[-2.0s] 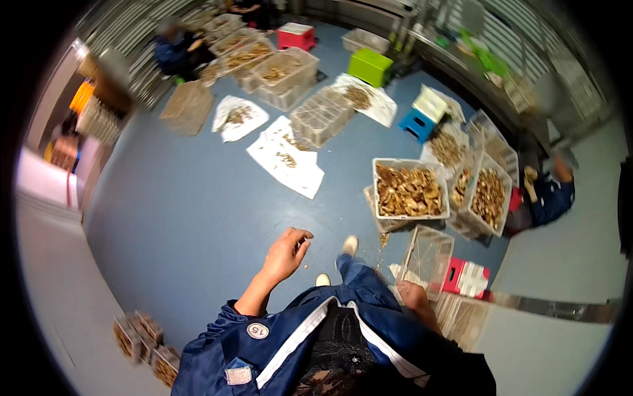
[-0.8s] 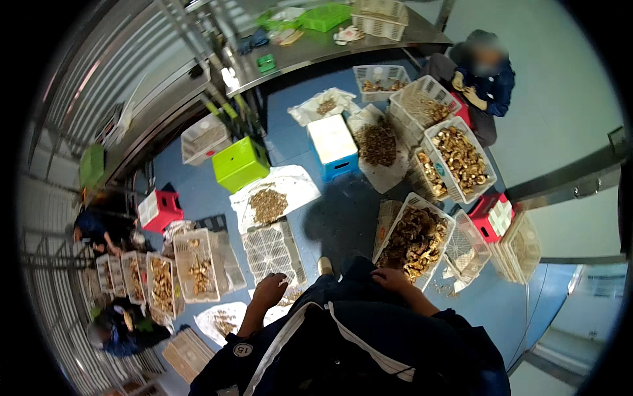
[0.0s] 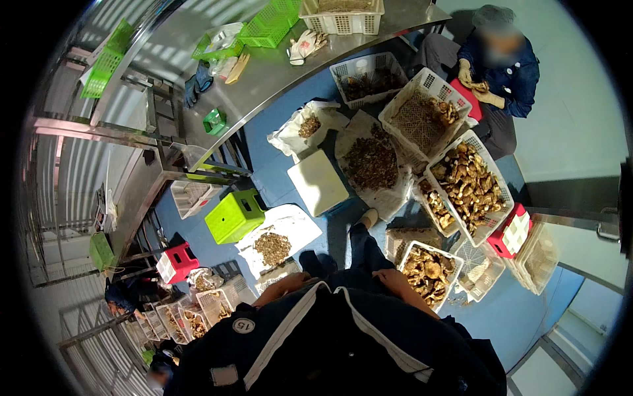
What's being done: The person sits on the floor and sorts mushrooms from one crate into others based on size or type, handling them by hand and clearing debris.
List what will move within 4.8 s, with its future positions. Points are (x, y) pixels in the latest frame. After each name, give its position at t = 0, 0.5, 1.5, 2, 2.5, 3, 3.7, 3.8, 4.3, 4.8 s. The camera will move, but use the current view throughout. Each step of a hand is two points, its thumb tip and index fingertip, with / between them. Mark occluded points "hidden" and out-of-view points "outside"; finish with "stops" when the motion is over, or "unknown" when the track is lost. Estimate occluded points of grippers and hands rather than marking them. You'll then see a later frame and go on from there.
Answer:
white work glove with red print: (306, 46) (306, 46) (306, 46) (306, 46) (306, 46) (306, 46) (304, 40) (304, 36) (355, 142) (389, 160)
left hand: (315, 281)/(310, 282) (345, 217)/(326, 214) (318, 142)/(312, 146) (348, 138)/(354, 138) (346, 136)/(353, 136) (327, 98)/(331, 91) (293, 39)/(292, 39) (297, 32)/(296, 29) (361, 142)/(367, 139) (372, 158)/(373, 156)
right hand: (374, 272)/(375, 276) (396, 245)/(392, 245) (355, 202)/(346, 211) (358, 182)/(360, 184) (352, 176)/(355, 175) (361, 171)/(364, 173) (355, 157)/(360, 158) (354, 150)/(358, 151) (353, 143)/(359, 140) (382, 158)/(381, 155)

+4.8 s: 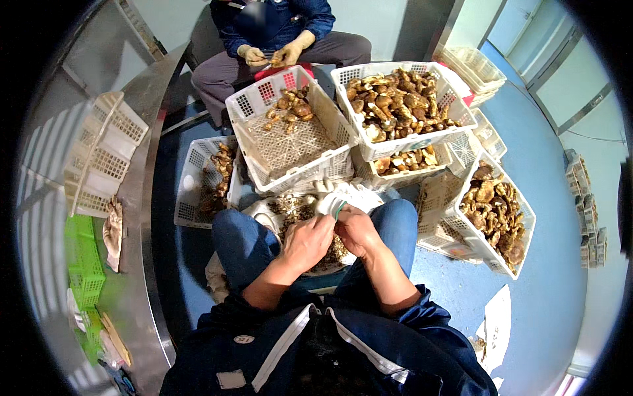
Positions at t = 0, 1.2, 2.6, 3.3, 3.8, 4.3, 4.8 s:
white work glove with red print: (346, 200) (317, 193) (314, 201) hidden hidden hidden hidden
stained white work glove: (113, 233) (113, 233) (113, 233) (113, 233) (106, 226) (308, 201) (306, 211)
left hand: (330, 228)/(328, 225) (316, 216)/(309, 213) (327, 252)/(327, 239) (141, 230)/(140, 232) (91, 248)/(97, 256) (297, 206)/(295, 202) (290, 240)/(295, 228)
right hand: (334, 211)/(327, 211) (304, 179)/(298, 178) (298, 194)/(295, 178) (318, 201)/(316, 191) (308, 218)/(305, 209) (310, 219)/(308, 207) (300, 228)/(304, 216)

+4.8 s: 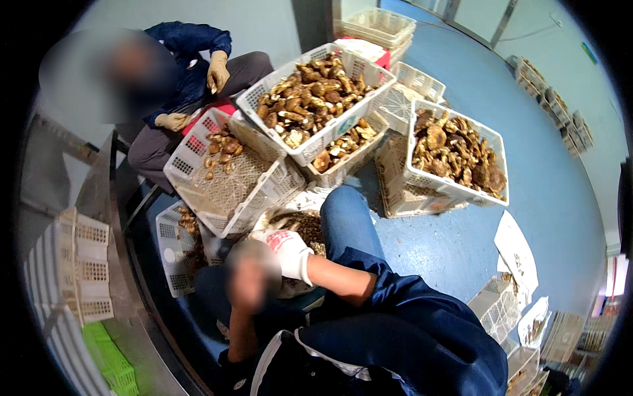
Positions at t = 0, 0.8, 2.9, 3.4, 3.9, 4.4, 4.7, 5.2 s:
small paring knife: hidden hidden (217, 239) (255, 182) (249, 191) (244, 200) hidden hidden
small brown mushroom: hidden hidden hidden hidden (209, 166) (231, 210) (246, 243) (251, 244)
left hand: (259, 273)/(259, 260) (249, 284)/(266, 257) (205, 250)/(204, 237) (212, 200)/(214, 195) (216, 173)/(209, 171) (233, 216)/(235, 206) (249, 246)/(246, 237) (255, 246)/(248, 238)
right hand: (258, 259)/(258, 247) (258, 271)/(249, 257) (233, 244)/(229, 234) (259, 190)/(259, 187) (258, 211)/(252, 201) (253, 194)/(255, 192) (263, 242)/(262, 233) (270, 236)/(272, 228)

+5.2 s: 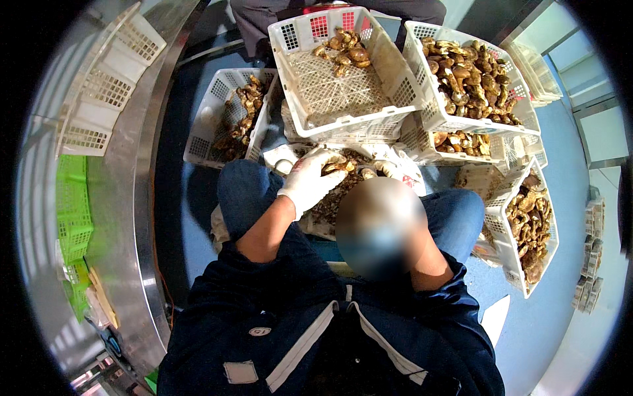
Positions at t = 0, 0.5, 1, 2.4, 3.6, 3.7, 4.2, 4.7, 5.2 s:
small paring knife: hidden hidden hidden (355, 172) (360, 171) (360, 172) (369, 166) hidden hidden
small brown mushroom: (338, 167) (336, 169) hidden (340, 169) (328, 188) (326, 187) (344, 183) (345, 180) (314, 146)
left hand: (342, 174)/(339, 159) (342, 176)/(340, 162) (340, 177)/(347, 165) (344, 176)/(342, 164) (328, 167)/(346, 179) (327, 167)/(345, 179) (346, 179)/(353, 171) (345, 183)/(352, 174) (309, 140)/(324, 134)
right hand: (368, 176)/(375, 169) (365, 176)/(372, 174) (365, 174)/(373, 178) (367, 175)/(372, 177) (365, 176)/(365, 178) (363, 177)/(363, 179) (370, 174)/(375, 170) (371, 173)/(377, 174) (381, 168)/(380, 160)

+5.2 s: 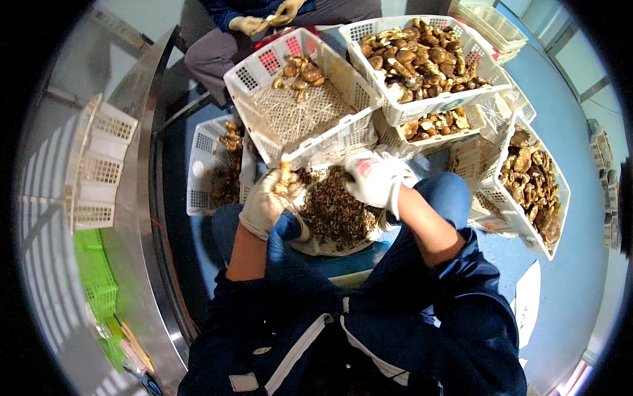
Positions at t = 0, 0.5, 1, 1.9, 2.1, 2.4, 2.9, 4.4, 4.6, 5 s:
small paring knife: hidden hidden hidden hidden hidden hidden (328, 127) hidden hidden (335, 188)
large long-stemmed brown mushroom: hidden hidden hidden (308, 80) (311, 95) (284, 101) (308, 134) (318, 201) (319, 205) (323, 200)
left hand: (277, 172)/(291, 163) (332, 68)/(332, 57) (323, 91)/(318, 71) (321, 93)/(302, 85) (318, 106)/(306, 100) (294, 126)/(288, 111) (293, 130)/(308, 113) (327, 210)/(321, 192) (326, 215)/(322, 194) (318, 217)/(318, 195)
right hand: (352, 179)/(351, 171) (347, 199)/(338, 193) (338, 200)/(336, 201) (328, 199)/(328, 199) (334, 199)/(329, 191) (329, 180)/(325, 169) (330, 130)/(332, 135) (342, 189)/(349, 181) (344, 185)/(350, 179) (338, 191)/(348, 188)

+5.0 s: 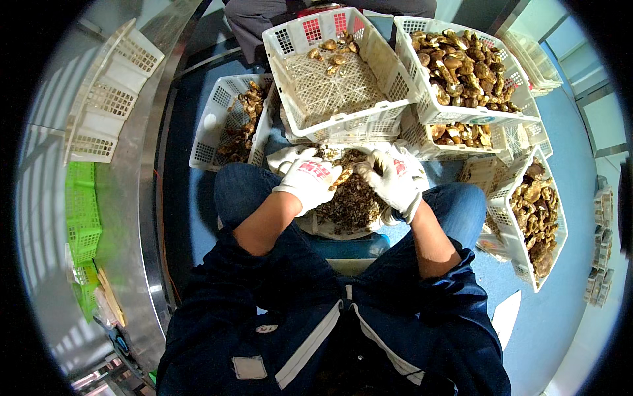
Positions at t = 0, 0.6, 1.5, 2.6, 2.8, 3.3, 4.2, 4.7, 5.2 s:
small paring knife: (357, 167) (354, 172) (360, 161) hidden hidden hidden hidden hidden (371, 148)
large long-stemmed brown mushroom: (339, 177) (341, 177) (341, 172) (342, 171) (342, 155) (343, 166) (345, 170) (345, 167) (343, 174)
left hand: (330, 193)/(334, 172) (328, 187)/(334, 174) (345, 184)/(332, 173) (347, 184)/(342, 167) (350, 172)/(344, 149) (343, 179)/(342, 164) (346, 182)/(343, 160) (350, 178)/(349, 160) (347, 169)/(351, 157)
right hand: (360, 171)/(370, 171) (361, 176)/(368, 175) (364, 170)/(372, 166) (369, 165)/(378, 150) (374, 158)/(381, 153) (370, 166)/(378, 155) (367, 168)/(376, 165) (373, 157)/(383, 161) (374, 157)/(382, 160)

